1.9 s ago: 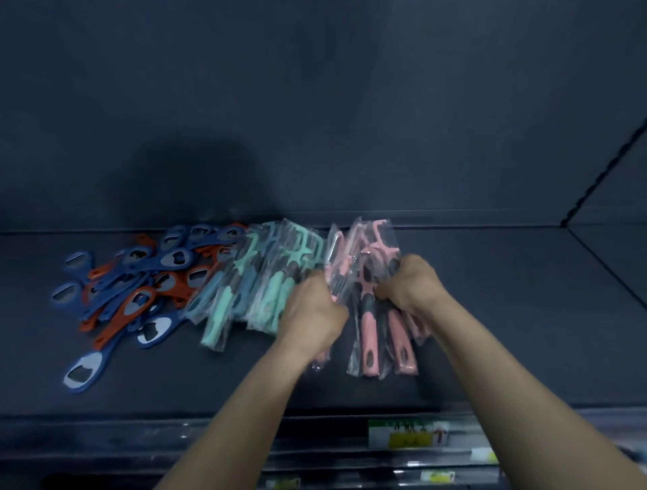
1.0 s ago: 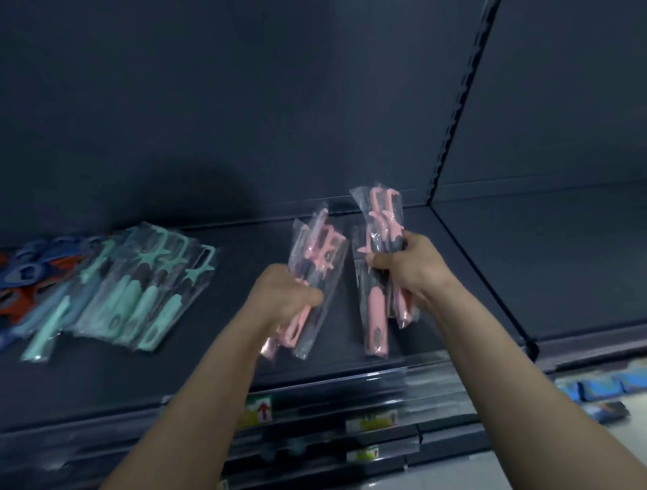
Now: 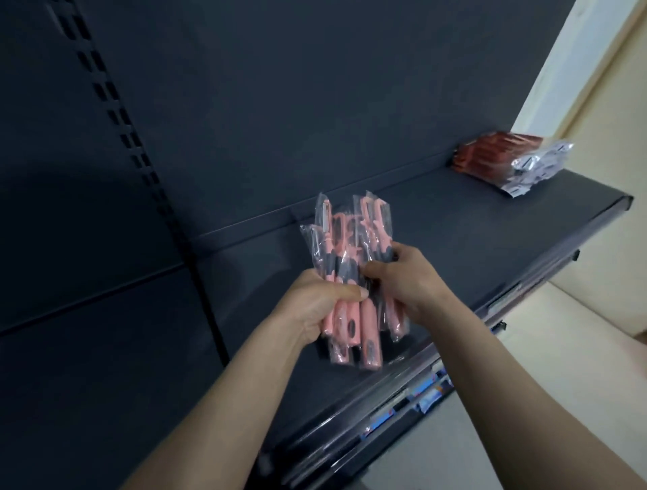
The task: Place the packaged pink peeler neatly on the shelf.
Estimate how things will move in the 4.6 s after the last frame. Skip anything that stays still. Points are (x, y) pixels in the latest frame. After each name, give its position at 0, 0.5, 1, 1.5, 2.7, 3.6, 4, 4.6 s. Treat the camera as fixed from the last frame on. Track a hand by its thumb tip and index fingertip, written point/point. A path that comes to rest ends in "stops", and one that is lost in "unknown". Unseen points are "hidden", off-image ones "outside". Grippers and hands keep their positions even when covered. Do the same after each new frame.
packaged pink peeler: (388, 261) (474, 230) (466, 211) (477, 185) (490, 177) (494, 172) stops
packaged pink peeler: hidden (453, 238) (449, 219) (458, 209) (467, 199) (477, 182) stops
packaged pink peeler: (367, 301) (448, 257) (443, 232) (447, 216) (454, 198) (454, 198) (457, 210) (459, 201)
packaged pink peeler: (327, 268) (409, 237) (414, 210) (425, 201) (425, 207) stops
packaged pink peeler: (319, 285) (407, 252) (409, 223) (417, 211) (413, 221) (413, 221) (416, 213) (418, 208)
left hand: (366, 299)/(362, 286) (440, 259)/(433, 247) (437, 235)/(429, 223) (439, 211)/(417, 199) (477, 206)/(467, 189) (484, 193)/(475, 182) (434, 210)/(403, 205) (434, 221)/(394, 203)
right hand: (361, 268)/(361, 261) (455, 242)/(444, 239) (454, 210)/(455, 200) (467, 191)/(469, 177) (499, 186)/(480, 179) (490, 186)/(477, 181) (449, 201)/(444, 199) (451, 202)/(452, 192)

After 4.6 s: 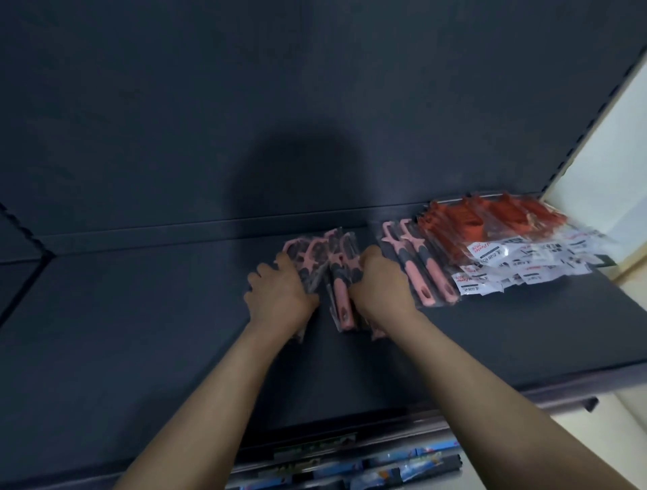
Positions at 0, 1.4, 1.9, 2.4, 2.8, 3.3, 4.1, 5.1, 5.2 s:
packaged pink peeler: (359, 278) (381, 257) (384, 262) stops
packaged pink peeler: (340, 281) (328, 265) (332, 265) (345, 265) (353, 269) (363, 266) (366, 263) stops
packaged pink peeler: hidden (308, 276) (308, 276) (308, 276) (308, 276) (308, 276) (309, 268) (326, 265) (334, 267)
packaged pink peeler: (308, 273) (290, 282) (290, 282) (290, 282) (290, 282) (290, 282) (290, 282) (280, 279) (282, 275)
packaged pink peeler: (288, 273) (273, 286) (273, 286) (273, 286) (273, 286) (273, 286) (273, 286) (249, 282) (250, 281)
left hand: (319, 294)/(280, 255) (341, 280)/(334, 277) (336, 276)/(322, 280) (342, 278)/(333, 282) (340, 271)/(339, 266) (374, 273)/(370, 260) (314, 270)/(319, 263) (280, 290)/(267, 291) (271, 286)/(265, 288)
right hand: (351, 276)/(364, 263) (387, 253)/(385, 250) (389, 250)/(390, 250) (385, 261)/(387, 259) (389, 260)/(382, 255) (390, 262)/(387, 257) (359, 264)/(358, 259) (327, 274)/(333, 258) (340, 271)/(342, 259)

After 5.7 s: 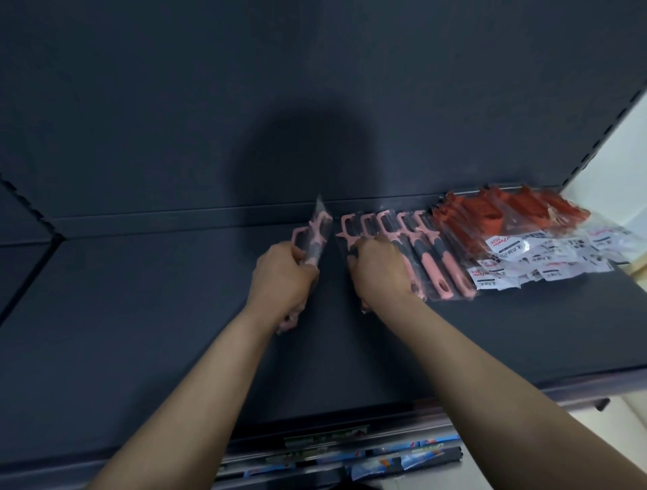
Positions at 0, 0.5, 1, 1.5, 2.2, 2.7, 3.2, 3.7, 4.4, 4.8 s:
packaged pink peeler: (354, 259) (358, 260) (368, 255) stops
packaged pink peeler: (310, 258) (332, 264) (339, 258) (346, 261) (348, 260) (348, 260) (355, 262) (355, 263) (346, 261) (346, 261)
packaged pink peeler: (293, 273) (293, 266) (300, 265) (313, 264) (323, 264) (323, 262) (327, 263) (327, 265) (323, 262) (318, 263)
left hand: (311, 262)/(305, 256) (320, 262)/(318, 274) (302, 268)/(306, 263) (313, 266)/(316, 277) (324, 266)/(327, 258) (335, 279)/(335, 262) (354, 271)/(359, 253) (345, 295)/(386, 264) (324, 278)/(323, 260) (286, 277)/(291, 251)
right hand: (360, 252)/(360, 247) (357, 250)/(358, 252) (338, 265)/(338, 257) (351, 268)/(348, 261) (370, 270)/(363, 270) (356, 268)/(371, 285) (403, 281)/(399, 284) (395, 270)/(386, 274) (375, 277)/(365, 275) (334, 269)/(336, 266)

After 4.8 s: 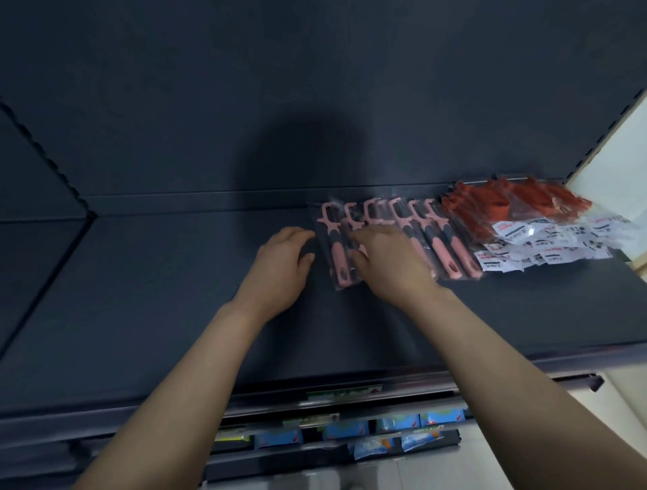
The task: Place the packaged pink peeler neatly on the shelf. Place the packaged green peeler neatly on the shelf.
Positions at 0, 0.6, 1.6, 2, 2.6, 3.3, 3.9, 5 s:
left hand: (309, 253)/(313, 231) (22, 301)/(24, 269) outside outside outside outside outside outside
right hand: (354, 247)/(354, 246) (71, 274)/(92, 249) outside outside outside outside outside outside

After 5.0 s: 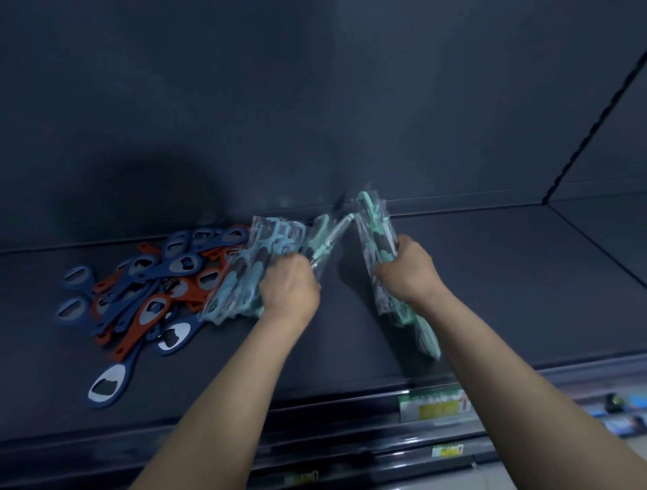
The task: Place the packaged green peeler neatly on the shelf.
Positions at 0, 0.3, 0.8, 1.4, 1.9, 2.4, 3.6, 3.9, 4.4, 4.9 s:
packaged green peeler: (414, 308) (435, 317) (537, 301) outside outside outside outside outside outside outside
packaged green peeler: (321, 253) (333, 257) (430, 235) outside outside outside outside outside outside outside
packaged green peeler: (384, 255) (410, 259) (511, 243) outside outside outside outside stops
bunch of packaged green peelers: (311, 258) (328, 269) (449, 251) outside outside outside outside outside stops
left hand: (311, 279)/(297, 272) (321, 286)/(315, 286) (461, 264)/(460, 260) outside outside outside outside outside outside outside
right hand: (381, 263)/(383, 254) (404, 267)/(406, 259) (500, 258)/(499, 245) outside outside outside outside outside outside outside

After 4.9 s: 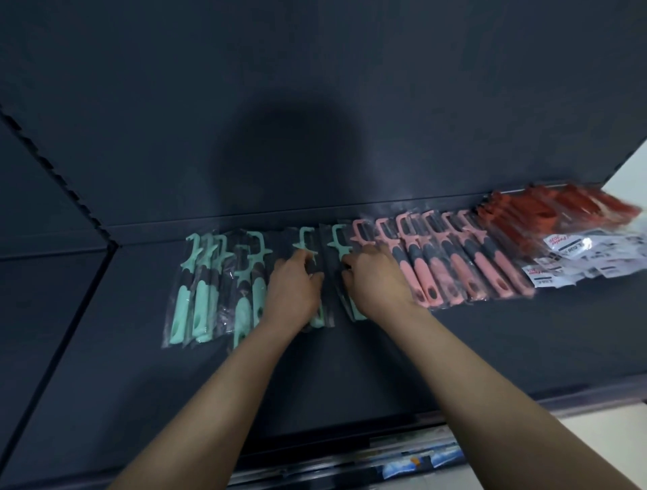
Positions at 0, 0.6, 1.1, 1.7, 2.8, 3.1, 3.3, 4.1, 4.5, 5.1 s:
packaged green peeler: (310, 275) (328, 270) stops
packaged green peeler: (259, 278) (259, 278) (259, 277) (259, 277) (302, 275) (302, 276) (302, 276) (307, 273) (304, 274) (299, 275)
packaged green peeler: (243, 296) (243, 296) (238, 293) (243, 302) (271, 277) (270, 284) (271, 284) (286, 278) stops
bunch of packaged green peelers: (198, 287) (198, 287) (198, 287) (198, 287) (198, 287) (198, 287) (198, 287) (198, 287) (198, 287) (180, 290)
left hand: (319, 268)/(311, 249) (323, 265)/(325, 246) (260, 265)/(263, 257) (243, 288)/(235, 282) (278, 269)/(261, 258) (265, 280)/(270, 271) (251, 264)/(257, 248) (286, 260)/(276, 242) (246, 266)/(244, 251) (175, 297)/(157, 299)
right hand: (349, 266)/(347, 265) (355, 262)/(352, 262) (303, 260)/(306, 257) (252, 285)/(264, 267) (294, 278)/(301, 266) (315, 270)/(321, 263) (306, 269)/(320, 264) (320, 265)/(329, 272) (286, 256)/(290, 249) (183, 294)/(209, 278)

